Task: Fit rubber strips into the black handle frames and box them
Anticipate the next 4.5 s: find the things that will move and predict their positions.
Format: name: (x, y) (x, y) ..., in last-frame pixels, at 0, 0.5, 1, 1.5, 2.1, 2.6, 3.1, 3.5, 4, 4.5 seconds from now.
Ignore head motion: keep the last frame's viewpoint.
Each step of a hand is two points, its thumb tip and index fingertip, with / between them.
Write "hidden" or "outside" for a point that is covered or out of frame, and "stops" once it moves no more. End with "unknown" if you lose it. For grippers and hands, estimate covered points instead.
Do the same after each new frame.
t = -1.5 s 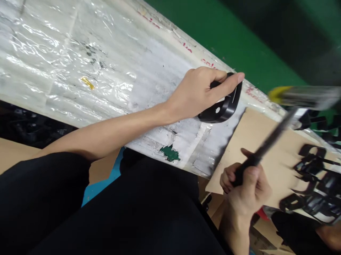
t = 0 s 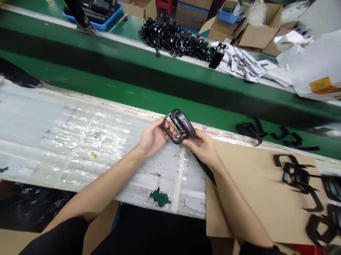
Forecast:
black handle frame: (178, 126) (187, 124) (183, 126) (184, 133) (180, 156) (183, 165) (180, 172) (181, 173) (175, 212) (169, 181)
left hand: (167, 114)/(167, 128) (187, 138)/(183, 134) (184, 134)/(180, 134) (184, 136)/(175, 148) (181, 140)/(183, 139) (184, 144)/(182, 143) (197, 158)/(188, 163) (178, 151)/(184, 145) (184, 180)/(179, 179) (184, 158)/(185, 159)
right hand: (182, 141)/(183, 135) (190, 140)/(190, 133) (189, 140)/(187, 139) (191, 144)/(183, 142) (195, 147)/(186, 141) (198, 145)/(186, 148) (185, 154)/(181, 150) (192, 156)/(188, 154) (196, 180)/(198, 193) (184, 180)/(191, 185)

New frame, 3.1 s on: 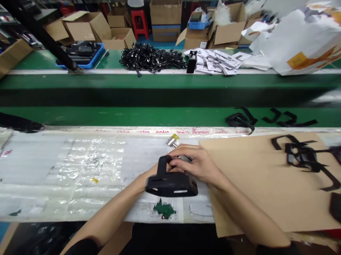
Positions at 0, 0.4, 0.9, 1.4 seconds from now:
black handle frame: (171, 179) (169, 180) (164, 220) (157, 191)
left hand: (186, 162)/(181, 169) (166, 159)/(168, 153) (171, 187)/(171, 187) (167, 166)/(171, 166)
right hand: (171, 161)/(167, 158) (175, 162)/(172, 161) (180, 184)/(187, 197) (174, 187)/(182, 190)

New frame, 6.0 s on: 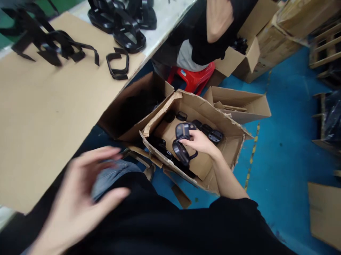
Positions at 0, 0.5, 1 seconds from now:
black handle frame: (185, 131) (99, 160) (131, 163)
black handle frame: (183, 152) (127, 128) (114, 187)
right hand: (179, 140)/(181, 139) (130, 134)/(123, 147) (126, 157)/(112, 177)

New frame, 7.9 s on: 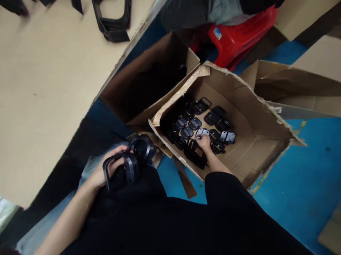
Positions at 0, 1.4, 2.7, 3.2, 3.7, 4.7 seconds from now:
bunch of black handle frames: (200, 133) hidden (197, 133) (190, 138) (181, 143) hidden

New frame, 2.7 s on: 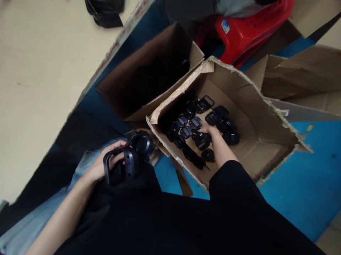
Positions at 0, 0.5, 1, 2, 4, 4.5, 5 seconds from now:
black handle frame: (141, 145) (138, 145) (134, 147) hidden hidden hidden hidden
bunch of black handle frames: (197, 132) (189, 137) (180, 143) hidden hidden hidden hidden
black handle frame: (209, 155) (209, 155) (209, 155) (209, 155) (209, 155) (211, 160) (208, 148)

